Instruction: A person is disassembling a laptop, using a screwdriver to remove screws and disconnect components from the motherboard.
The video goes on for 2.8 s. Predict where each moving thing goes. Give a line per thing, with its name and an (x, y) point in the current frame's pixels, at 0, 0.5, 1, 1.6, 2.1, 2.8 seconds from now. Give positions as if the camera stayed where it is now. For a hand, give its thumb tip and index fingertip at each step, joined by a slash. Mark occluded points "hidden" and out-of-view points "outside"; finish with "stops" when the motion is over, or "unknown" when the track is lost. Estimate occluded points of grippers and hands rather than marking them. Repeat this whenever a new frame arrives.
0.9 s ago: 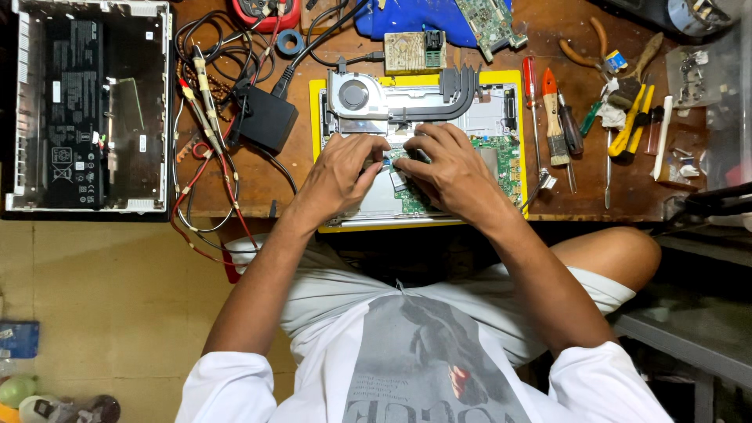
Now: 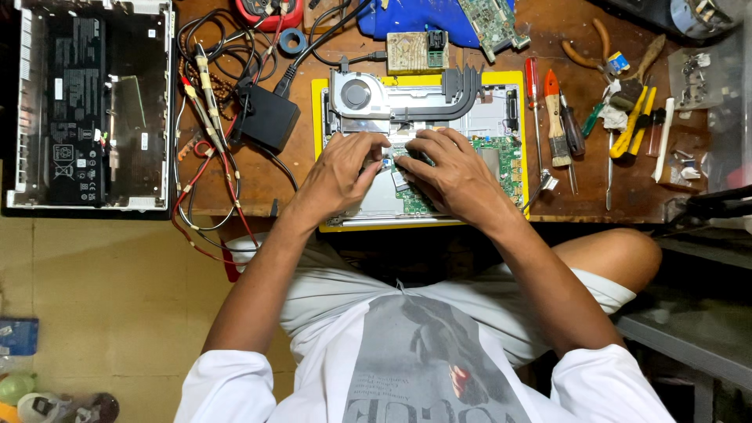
green laptop motherboard: (457, 176) (457, 176) (457, 176) (462, 174) (450, 173) (442, 154)
right hand: (408, 175)/(396, 160) (392, 164)/(394, 144) (392, 163)/(395, 142) (406, 131)/(407, 124) (492, 111)/(487, 105) (520, 151)/(522, 130)

